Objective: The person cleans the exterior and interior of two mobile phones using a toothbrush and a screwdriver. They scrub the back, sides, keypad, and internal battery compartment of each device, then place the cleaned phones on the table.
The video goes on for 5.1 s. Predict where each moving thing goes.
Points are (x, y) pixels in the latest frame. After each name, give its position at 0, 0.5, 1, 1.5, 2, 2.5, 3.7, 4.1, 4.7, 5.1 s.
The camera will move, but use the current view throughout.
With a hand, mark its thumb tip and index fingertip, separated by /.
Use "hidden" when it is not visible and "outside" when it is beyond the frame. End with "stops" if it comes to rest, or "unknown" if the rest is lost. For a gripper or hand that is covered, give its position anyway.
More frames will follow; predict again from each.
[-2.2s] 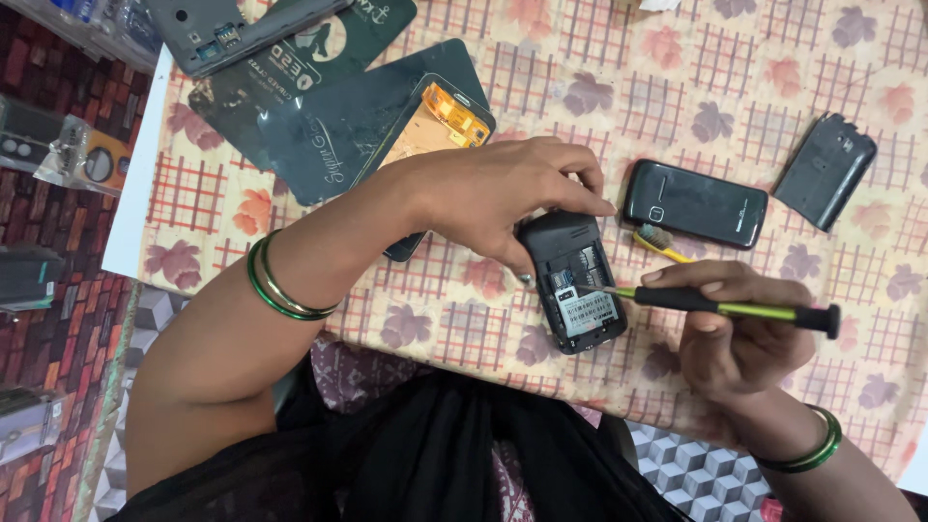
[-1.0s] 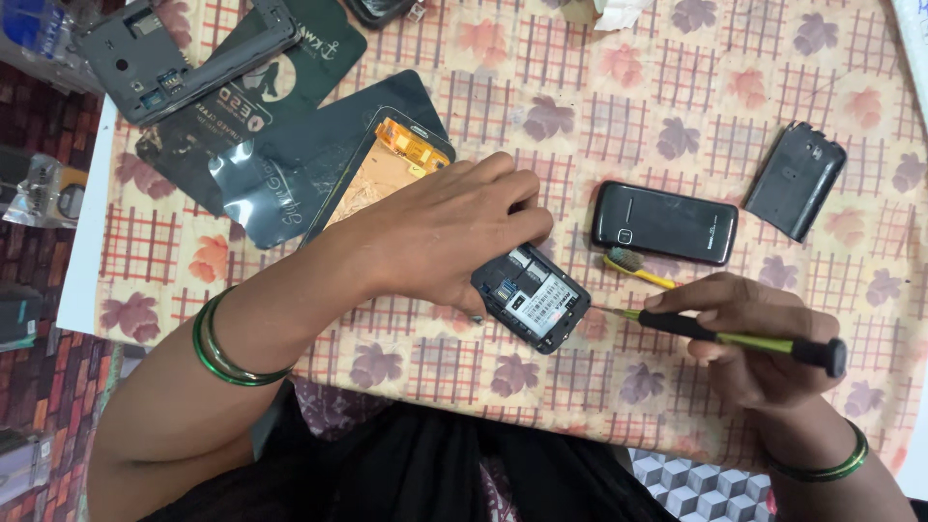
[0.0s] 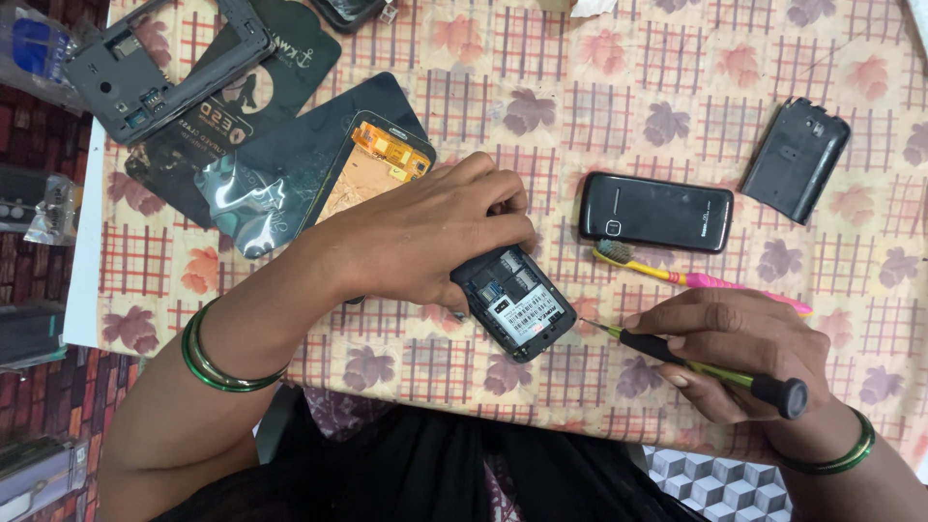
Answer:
black phone with open battery compartment: (505, 290) (506, 292) (506, 294) (505, 293) (506, 295) (506, 308) (511, 308) (512, 308) (508, 306) (515, 311)
black and green screwdriver: (693, 364) (684, 371) (671, 370) (665, 346) (678, 340) (668, 356) (668, 347) (675, 348) (702, 268) (701, 257)
left hand: (452, 317)/(534, 247) (456, 314)/(523, 253) (460, 314)/(520, 258) (463, 312)/(522, 256) (465, 313)/(511, 257) (469, 342)/(517, 250) (476, 347)/(511, 256) (476, 348)/(511, 257) (471, 363)/(511, 245) (558, 293)/(587, 242)
right hand: (654, 364)/(673, 355) (660, 372)/(680, 348) (646, 369)/(667, 347) (643, 353)/(660, 321) (677, 351)/(707, 321) (637, 359)/(664, 333) (635, 357)/(662, 317) (642, 348)/(666, 311) (695, 266)/(705, 255) (699, 260)/(696, 246)

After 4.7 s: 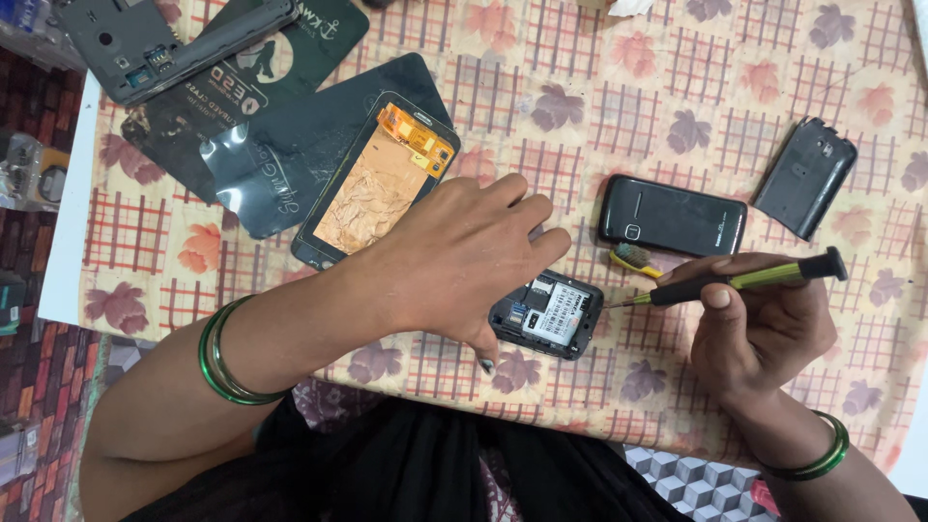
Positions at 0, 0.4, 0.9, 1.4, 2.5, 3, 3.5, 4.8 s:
black phone with open battery compartment: (528, 307) (535, 313) (535, 313) (535, 313) (535, 313) (535, 313) (542, 314) (548, 321)
black and green screwdriver: (728, 283) (730, 272) (726, 272) (755, 321) (733, 323) (749, 331) (720, 329) (711, 339)
left hand: (484, 363)/(536, 245) (578, 297)/(612, 247) (585, 302)/(616, 279) (580, 290)/(596, 284) (577, 275)/(587, 272) (578, 255)/(588, 240) (567, 316)/(588, 272) (525, 360)/(577, 298)
right hand: (723, 280)/(731, 269) (730, 275)/(724, 260) (727, 276)/(723, 263) (745, 326)/(767, 299) (711, 332)/(789, 316) (726, 346)/(756, 306) (701, 333)/(797, 317) (676, 339)/(700, 302)

